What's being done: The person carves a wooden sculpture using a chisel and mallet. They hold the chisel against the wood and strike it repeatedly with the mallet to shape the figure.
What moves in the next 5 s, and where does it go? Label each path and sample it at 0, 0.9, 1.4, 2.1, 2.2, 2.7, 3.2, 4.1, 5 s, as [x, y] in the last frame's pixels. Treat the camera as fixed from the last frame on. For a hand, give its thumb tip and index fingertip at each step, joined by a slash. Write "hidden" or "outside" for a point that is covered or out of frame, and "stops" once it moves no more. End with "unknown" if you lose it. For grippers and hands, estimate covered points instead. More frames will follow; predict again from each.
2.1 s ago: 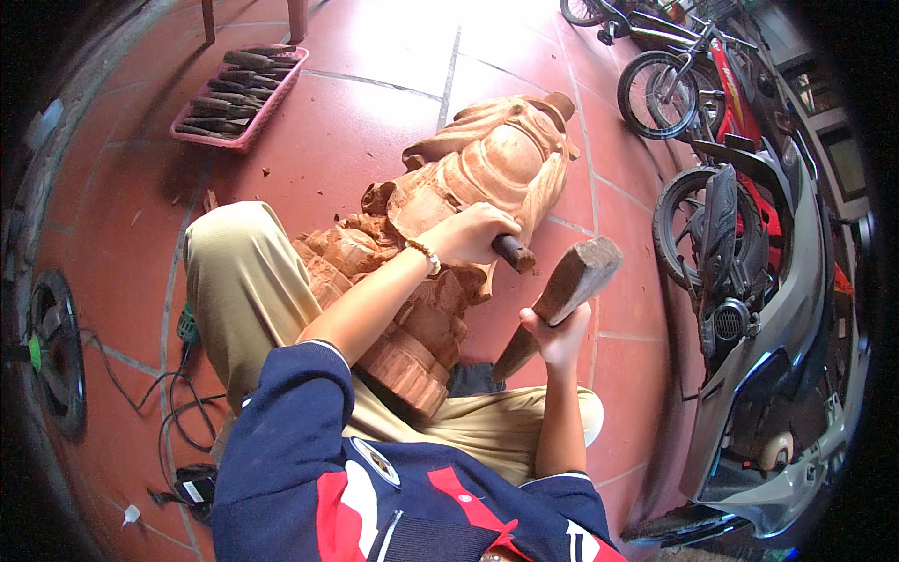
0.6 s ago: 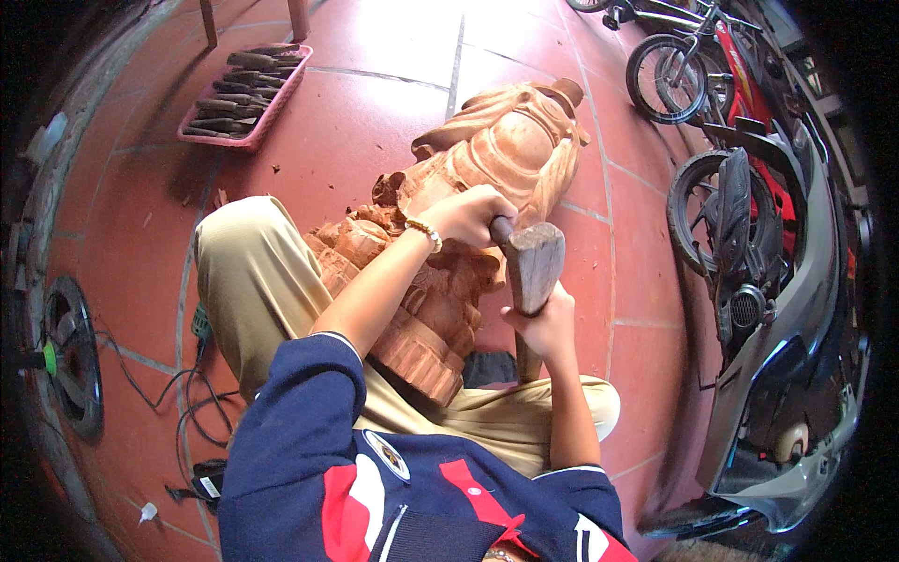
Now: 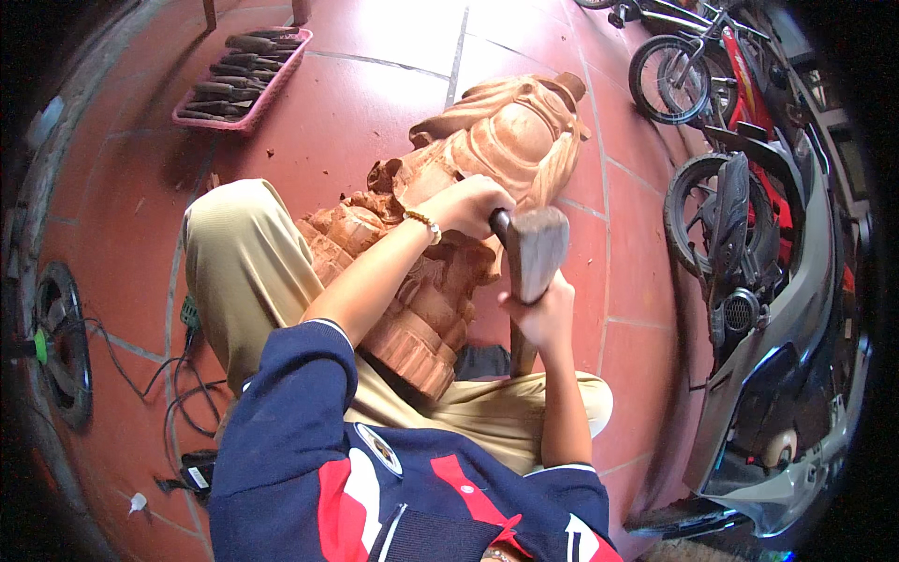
dark-handled carving chisel: [492, 214] [502, 204] [499, 215] [509, 209] [510, 201] [493, 195] [515, 261] [537, 266] [502, 217]
long wooden mallet: [530, 281] [546, 292] [550, 283] [557, 284] [536, 279] [520, 280] [542, 300] [635, 293] [595, 292]
left hand: [489, 228]/[499, 219] [501, 216]/[500, 207] [501, 225]/[503, 219] [517, 219]/[521, 213] [516, 210]/[518, 203] [498, 209]/[506, 197] [506, 268]/[516, 265] [554, 320]/[557, 271] [513, 227]/[507, 206]
right hand: [504, 297]/[527, 272] [513, 301]/[539, 283] [516, 293]/[544, 271] [527, 288]/[552, 275] [513, 289]/[537, 272] [500, 290]/[525, 267] [527, 288]/[556, 288] [670, 275]/[655, 242] [515, 311]/[540, 293]

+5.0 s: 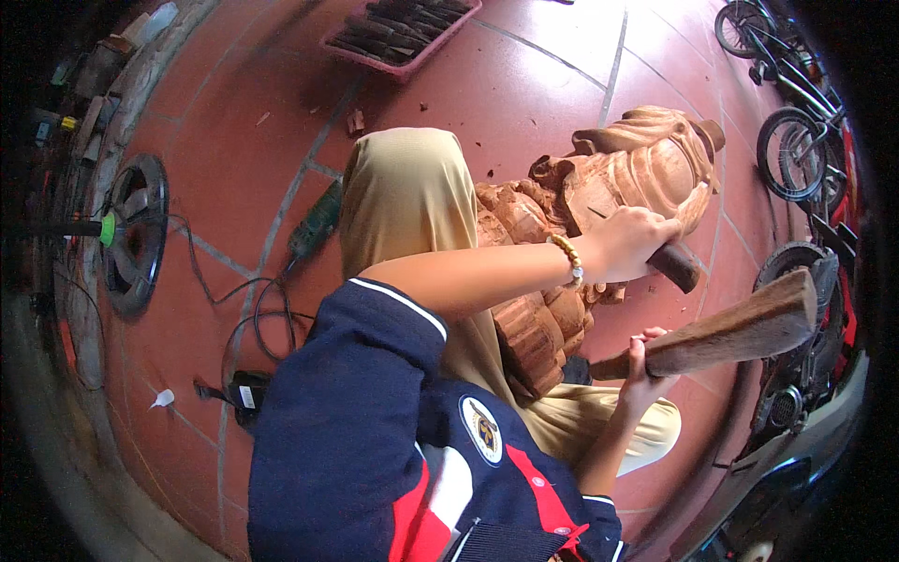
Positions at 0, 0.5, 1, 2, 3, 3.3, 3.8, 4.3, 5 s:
dark-handled carving chisel: [655, 251] [642, 215] [593, 209] [641, 232] [621, 222] [633, 231] [639, 226] [630, 229] [616, 222]
long wooden mallet: [702, 344] [665, 290] [636, 255] [664, 302] [641, 303] [646, 309] [652, 313] [665, 319] [636, 305]
left hand: [661, 264]/[662, 244] [651, 235]/[657, 218] [620, 202]/[622, 186] [647, 254]/[651, 222] [631, 243]/[647, 222] [642, 251]/[655, 228] [649, 243]/[657, 221] [637, 246]/[645, 229] [626, 241]/[635, 222]
right hand: [634, 338]/[658, 329] [628, 332]/[657, 317] [614, 329]/[639, 317] [623, 332]/[641, 323] [609, 331]/[626, 322] [606, 333]/[626, 324] [613, 335]/[629, 327] [623, 336]/[639, 332] [602, 328]/[620, 318]

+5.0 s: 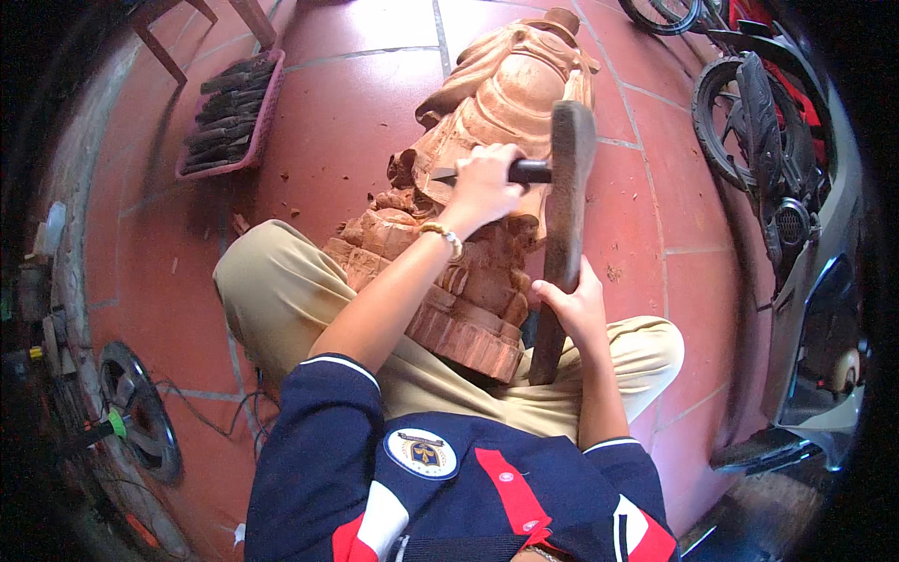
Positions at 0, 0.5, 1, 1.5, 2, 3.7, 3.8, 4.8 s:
dark-handled carving chisel: [497, 173] [490, 164] [466, 173] [480, 171] [477, 171] [478, 167] [479, 164] [483, 155]
long wooden mallet: [563, 239] [557, 237] [530, 243] [546, 238] [540, 236] [568, 266] [568, 265] [564, 259]
left hand: [518, 184]/[517, 160] [515, 172]/[510, 150] [511, 171]/[508, 153] [521, 167]/[510, 157] [532, 169]/[515, 159] [521, 183]/[502, 156] [520, 176]/[503, 152] [511, 156]/[509, 131]
right hand: [539, 283]/[557, 259] [535, 285]/[554, 264] [518, 291]/[538, 263] [526, 289]/[539, 265] [523, 286]/[536, 255] [548, 306]/[556, 287] stops

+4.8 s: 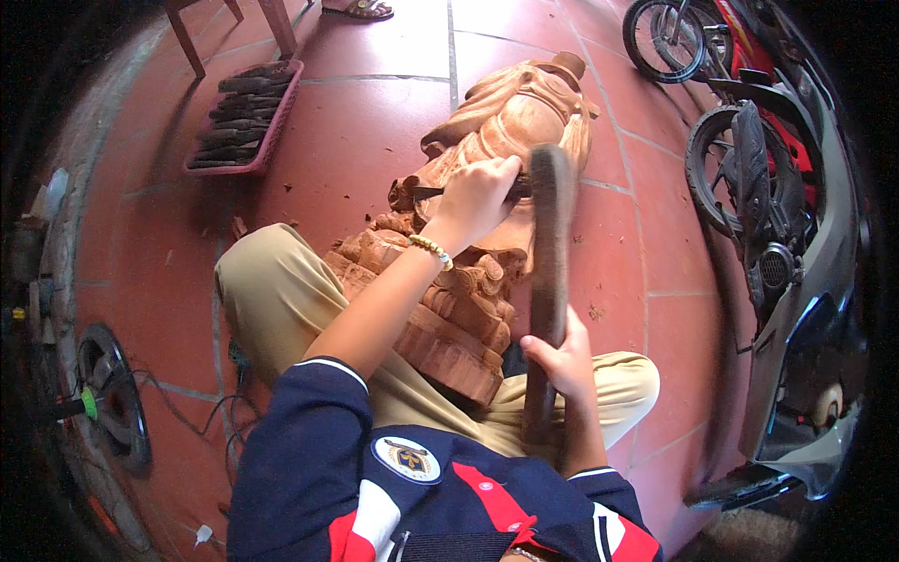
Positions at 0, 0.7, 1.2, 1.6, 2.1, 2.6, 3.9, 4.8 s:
long wooden mallet: [548, 292] [575, 296] [581, 297] [564, 296] [567, 297] [570, 305] [581, 305] [589, 299]
left hand: [507, 193]/[507, 169] [522, 211]/[522, 188] [527, 214]/[523, 189] [522, 213]/[520, 192] [521, 216]/[518, 192] [518, 216]/[514, 195] [522, 214]/[511, 192] [519, 220]/[520, 193]
right hand: [525, 339]/[537, 313] [549, 335]/[559, 309] [556, 334]/[568, 309] [543, 333]/[553, 311] [543, 332]/[555, 310] [548, 340]/[559, 311] stops

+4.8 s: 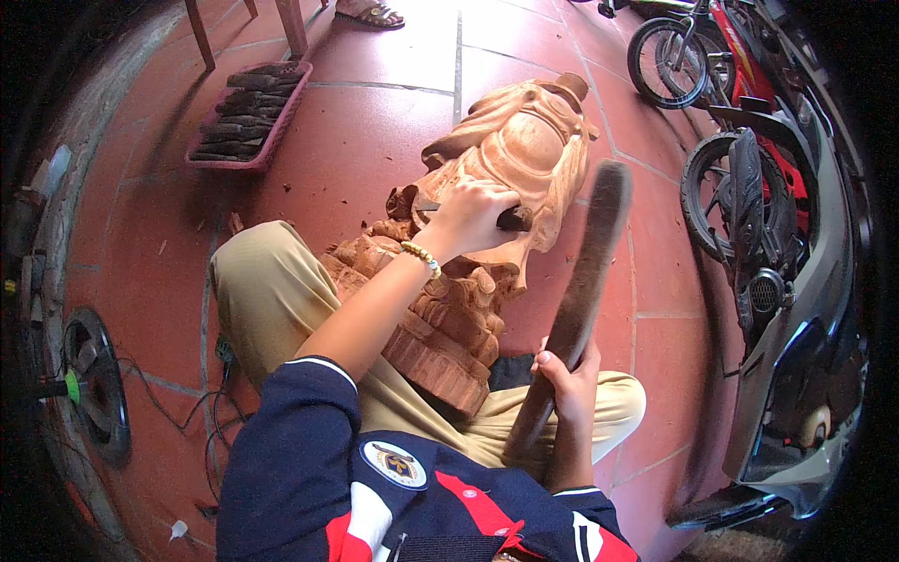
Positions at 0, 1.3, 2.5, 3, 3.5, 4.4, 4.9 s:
dark-handled carving chisel: [482, 214] [473, 207] [458, 250] [482, 232] [466, 235] [471, 217] [473, 219]
long wooden mallet: [576, 312] [576, 317] [514, 358] [509, 362] [478, 357] [503, 335] [517, 329]
left hand: [510, 232]/[512, 206] [500, 221]/[496, 198] [467, 258]/[472, 240] [493, 241]/[495, 220] [476, 239]/[485, 223] [491, 232]/[491, 207] [492, 235]/[490, 213]
right hand: [534, 351]/[549, 328] [543, 348]/[547, 326] [477, 394]/[500, 353] [481, 379]/[490, 352] [455, 374]/[472, 355] [491, 323]/[487, 321] [491, 324]/[497, 318]

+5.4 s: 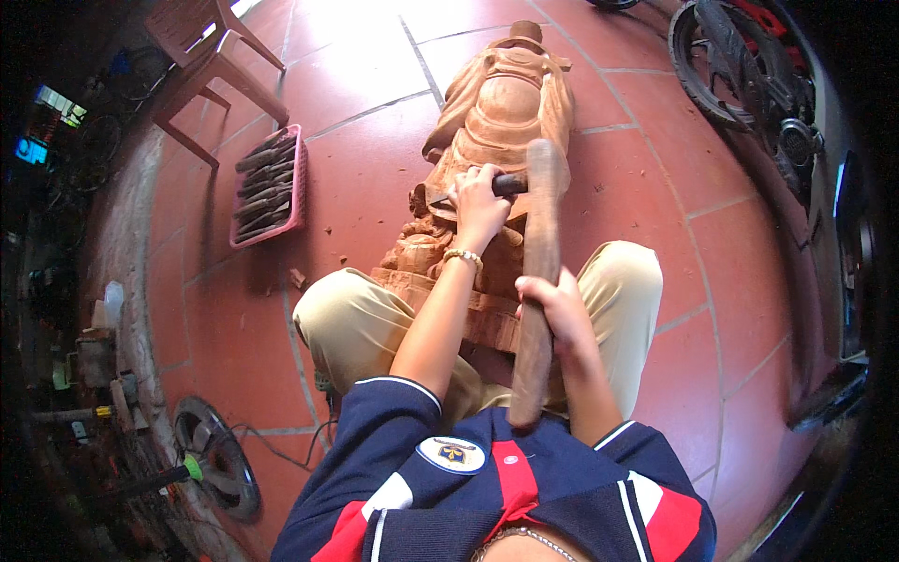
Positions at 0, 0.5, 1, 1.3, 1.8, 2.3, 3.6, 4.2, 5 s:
long wooden mallet: [539, 284] [540, 286] [548, 282] [557, 273] [541, 282] [540, 273] [526, 263] [532, 269] [534, 270]
left hand: [511, 193]/[498, 173] [508, 195]/[495, 176] [509, 194]/[496, 175] [513, 200]/[500, 180] [512, 205]/[503, 184] [511, 201]/[502, 184] [500, 200]/[499, 175] stops
right hand: [523, 275]/[531, 272] [527, 279]/[530, 277] [535, 273]/[537, 273] [540, 266]/[542, 269] [531, 267]/[535, 270] [526, 266]/[532, 268] [507, 278]/[527, 254] [513, 268]/[524, 260] [513, 271]/[523, 261]

